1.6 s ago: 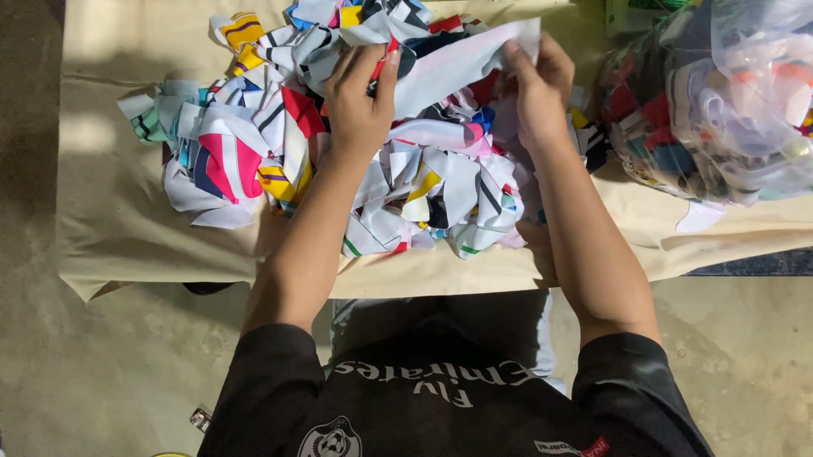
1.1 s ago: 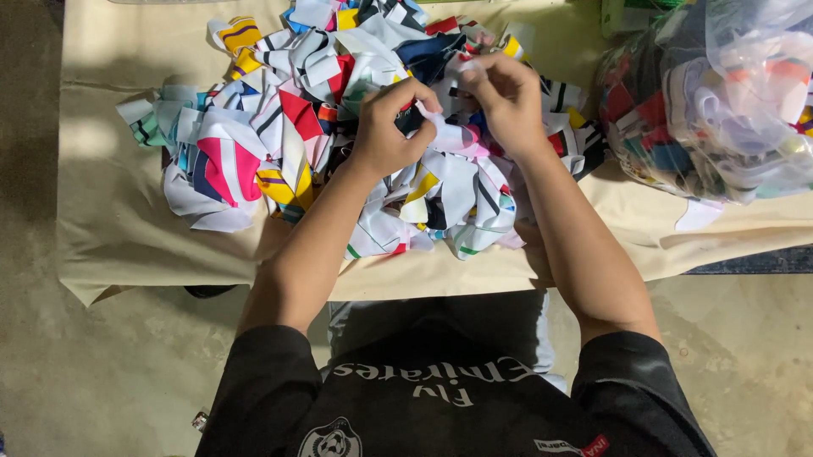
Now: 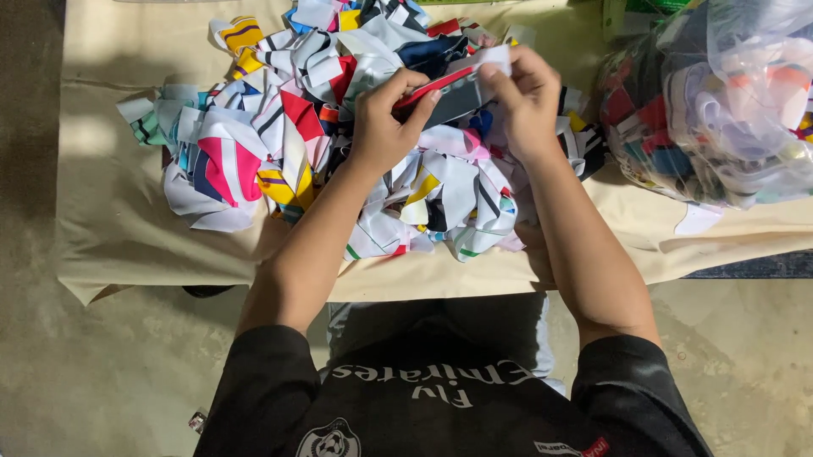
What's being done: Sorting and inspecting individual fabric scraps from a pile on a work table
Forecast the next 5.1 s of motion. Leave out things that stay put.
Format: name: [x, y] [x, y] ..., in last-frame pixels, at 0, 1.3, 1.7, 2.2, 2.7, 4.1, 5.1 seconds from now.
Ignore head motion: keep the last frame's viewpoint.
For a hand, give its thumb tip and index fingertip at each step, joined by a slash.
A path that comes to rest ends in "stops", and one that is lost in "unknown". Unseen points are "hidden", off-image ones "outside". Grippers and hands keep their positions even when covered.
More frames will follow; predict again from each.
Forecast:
black and red patterned fabric strip: [451, 89] [482, 72] [477, 58] [476, 61] [480, 70] [429, 92] [428, 105]
left hand: [436, 94]/[428, 97] [416, 96]/[397, 100] [394, 86]/[374, 81] [392, 80]/[387, 75] [407, 95]/[403, 89] [424, 85]/[419, 83] [426, 89]/[421, 89]
right hand: [485, 69]/[484, 69] [592, 26]/[580, 51] [587, 26]/[575, 38] [581, 25]/[571, 34] [582, 29]/[577, 41] [436, 91]/[441, 94] [437, 89]/[440, 87]

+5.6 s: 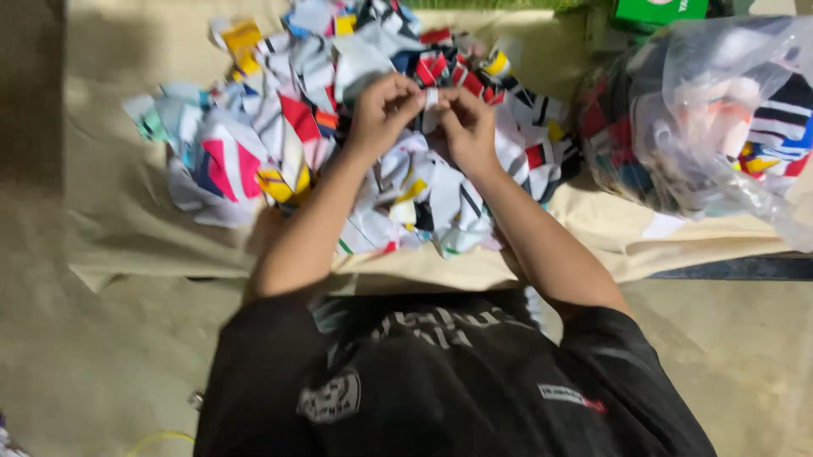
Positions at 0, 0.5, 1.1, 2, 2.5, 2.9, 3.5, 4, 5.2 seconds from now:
black and red patterned fabric strip: [431, 108] [422, 103] [419, 107] [439, 121] [439, 118] [451, 110] [480, 106] [438, 119] [445, 130]
left hand: [423, 98]/[419, 95] [430, 110]/[423, 96] [419, 104]/[412, 100] [421, 110]/[431, 106] [413, 103]/[430, 101] [419, 111]/[420, 97] [451, 145]/[473, 132] [434, 103]/[440, 111] [452, 126]/[459, 122]
right hand: [436, 103]/[429, 104] [446, 108]/[427, 99] [435, 113]/[430, 100] [459, 122]/[455, 113] [460, 123]/[457, 101] [488, 97]/[492, 94] [506, 80]/[504, 76] [435, 138]/[433, 127] [461, 128]/[463, 123]

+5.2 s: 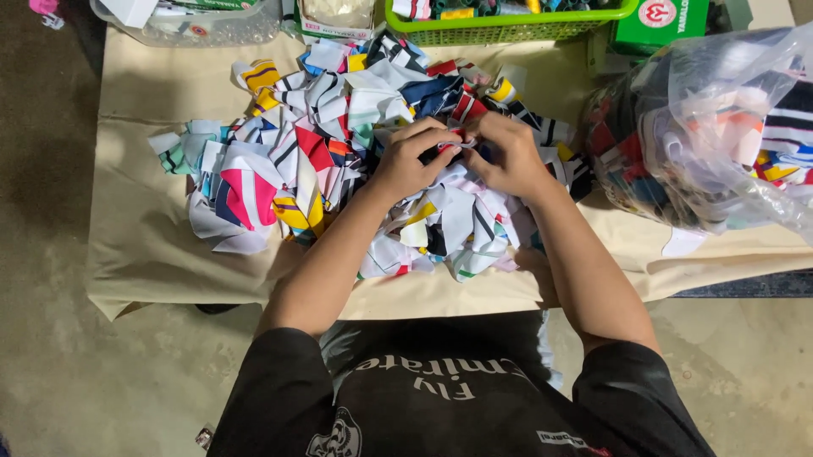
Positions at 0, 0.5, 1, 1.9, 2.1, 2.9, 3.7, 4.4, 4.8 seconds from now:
black and red patterned fabric strip: [451, 147] [454, 135] [455, 131] [458, 131] [470, 126] [449, 132] [453, 139] [454, 127] [449, 129]
left hand: [458, 143]/[465, 139] [453, 134]/[462, 114] [453, 142]/[454, 131] [447, 128]/[451, 129] [445, 126]/[448, 120] [442, 135]/[444, 121] [443, 138]/[445, 134] [448, 132]/[448, 130] [443, 133]/[447, 124]
right hand: [467, 146]/[468, 141] [463, 142]/[466, 126] [469, 132]/[467, 125] [462, 128]/[464, 117] [492, 117]/[484, 110] [456, 139]/[450, 127] [464, 133]/[455, 126] [452, 134]/[455, 124] [455, 140]/[457, 126]

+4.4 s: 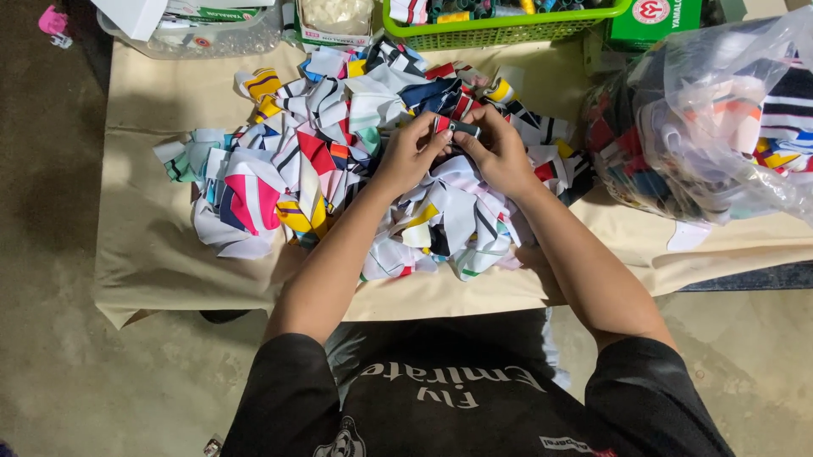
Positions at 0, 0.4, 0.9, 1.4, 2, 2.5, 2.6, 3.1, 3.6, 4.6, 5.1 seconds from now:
black and red patterned fabric strip: [455, 128] [451, 130] [512, 182] outside [781, 120] stops
white fabric strip with black stripe: [539, 127] [539, 127] [539, 127] [539, 127] [539, 127] [539, 127] [539, 127] [537, 137] [457, 127] [428, 142] [444, 128]
left hand: [449, 132]/[449, 131] [444, 133]/[448, 124] [454, 149]/[463, 141] [454, 146]/[460, 143] [456, 149]/[464, 145] [514, 129]/[523, 120] [519, 156]/[537, 125] [540, 148]/[539, 141] [444, 123]/[437, 119] [425, 135]/[417, 138] [421, 134]/[406, 149]
right hand: [453, 134]/[456, 124] [456, 140]/[458, 126] [516, 188]/[527, 176] outside [546, 207]/[557, 193] [520, 197]/[522, 204] [523, 195]/[524, 203] [521, 199]/[523, 208] [516, 199]/[519, 203] [434, 151]/[434, 127] [483, 117]/[466, 109]

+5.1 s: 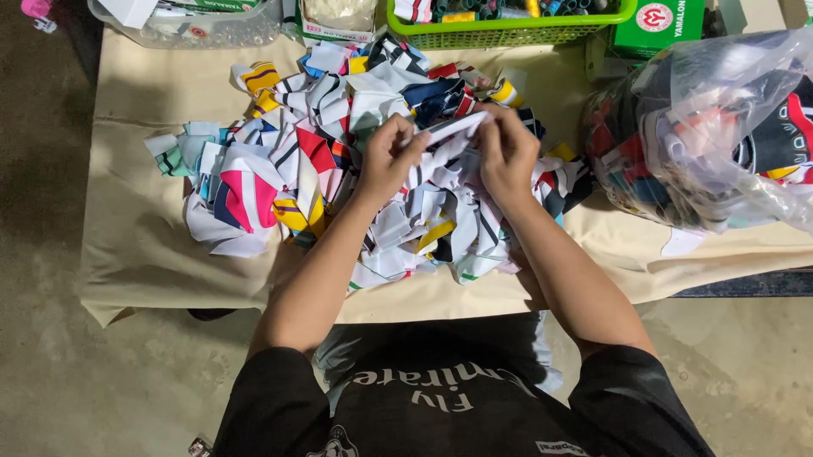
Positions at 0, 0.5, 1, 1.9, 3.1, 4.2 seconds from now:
white fabric strip with black stripe: [452, 129] [453, 143] [429, 137] [415, 160] [431, 167] [449, 153]
left hand: [428, 135]/[411, 149] [420, 135]/[431, 125] [398, 134]/[417, 99] [364, 121]/[377, 112] [384, 120]/[395, 123] [410, 132]/[403, 152]
right hand: [490, 119]/[474, 110] [500, 132]/[508, 86] [439, 153]/[440, 164] [452, 188]/[451, 179] [456, 195]/[443, 178] [474, 163]/[470, 163]

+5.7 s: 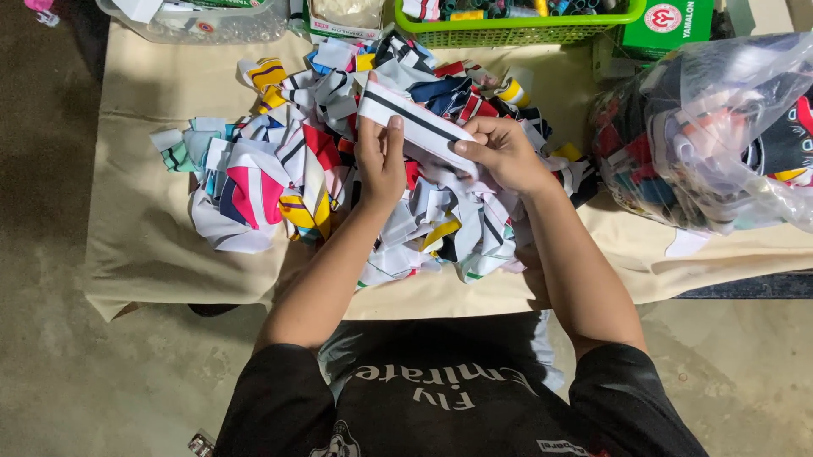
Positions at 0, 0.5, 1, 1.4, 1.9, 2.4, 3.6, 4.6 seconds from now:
white fabric strip with black stripe: [417, 124] [451, 154] [446, 145] [442, 145] [446, 149] [444, 133] [436, 145] [470, 112]
left hand: [398, 114]/[394, 96] [445, 144]/[444, 120] [434, 137]/[434, 114] [430, 135]/[430, 139] [444, 149]/[444, 145] [423, 130]/[421, 131] [440, 147]/[433, 145] [395, 139]/[391, 131]
right hand: [454, 147]/[457, 149] [441, 157]/[443, 165] [440, 154]/[442, 154] [455, 150]/[460, 154] [459, 148]/[461, 152] [464, 124]/[465, 123] [438, 150]/[438, 137] [574, 82]/[559, 89]

